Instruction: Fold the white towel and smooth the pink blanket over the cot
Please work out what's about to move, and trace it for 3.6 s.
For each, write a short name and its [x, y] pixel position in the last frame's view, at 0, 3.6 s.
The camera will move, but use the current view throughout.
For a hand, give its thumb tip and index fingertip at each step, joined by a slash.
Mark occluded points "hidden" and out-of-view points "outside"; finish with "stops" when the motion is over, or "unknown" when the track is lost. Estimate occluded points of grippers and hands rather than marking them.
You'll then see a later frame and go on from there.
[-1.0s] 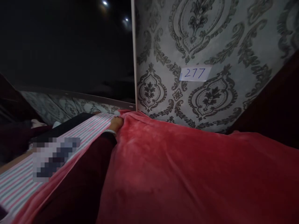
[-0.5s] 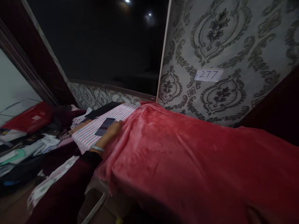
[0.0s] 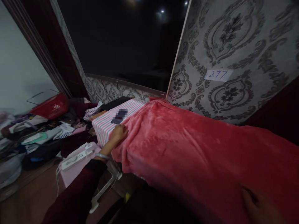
pink fleece blanket: [220, 162] [198, 145]
left hand: [126, 131]/[124, 130] [199, 135]/[198, 129]
right hand: [243, 187]/[238, 187] outside

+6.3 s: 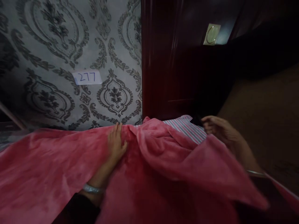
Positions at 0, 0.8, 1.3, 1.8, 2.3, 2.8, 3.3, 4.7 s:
pink fleece blanket: [133, 171] [125, 180] [125, 181] [131, 175] [130, 173] [126, 177] [121, 177] [127, 171]
left hand: [125, 140]/[122, 124] [134, 140]/[141, 135] unknown
right hand: [203, 121]/[198, 124] [150, 165]/[141, 155] [163, 140]/[158, 133] [179, 133]/[178, 133] [176, 134]/[176, 136] [164, 149]/[166, 142] [154, 146]/[155, 142] [188, 132]/[187, 128]

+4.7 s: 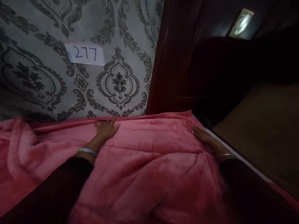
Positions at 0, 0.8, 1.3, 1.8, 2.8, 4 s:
pink fleece blanket: [126, 168] [98, 187] [96, 192] [102, 173] [97, 175] [85, 204]
left hand: [118, 125]/[114, 118] [102, 215]/[114, 182] [129, 193]/[138, 173] [121, 188]/[125, 173] [122, 187]/[128, 172] [123, 190]/[126, 172]

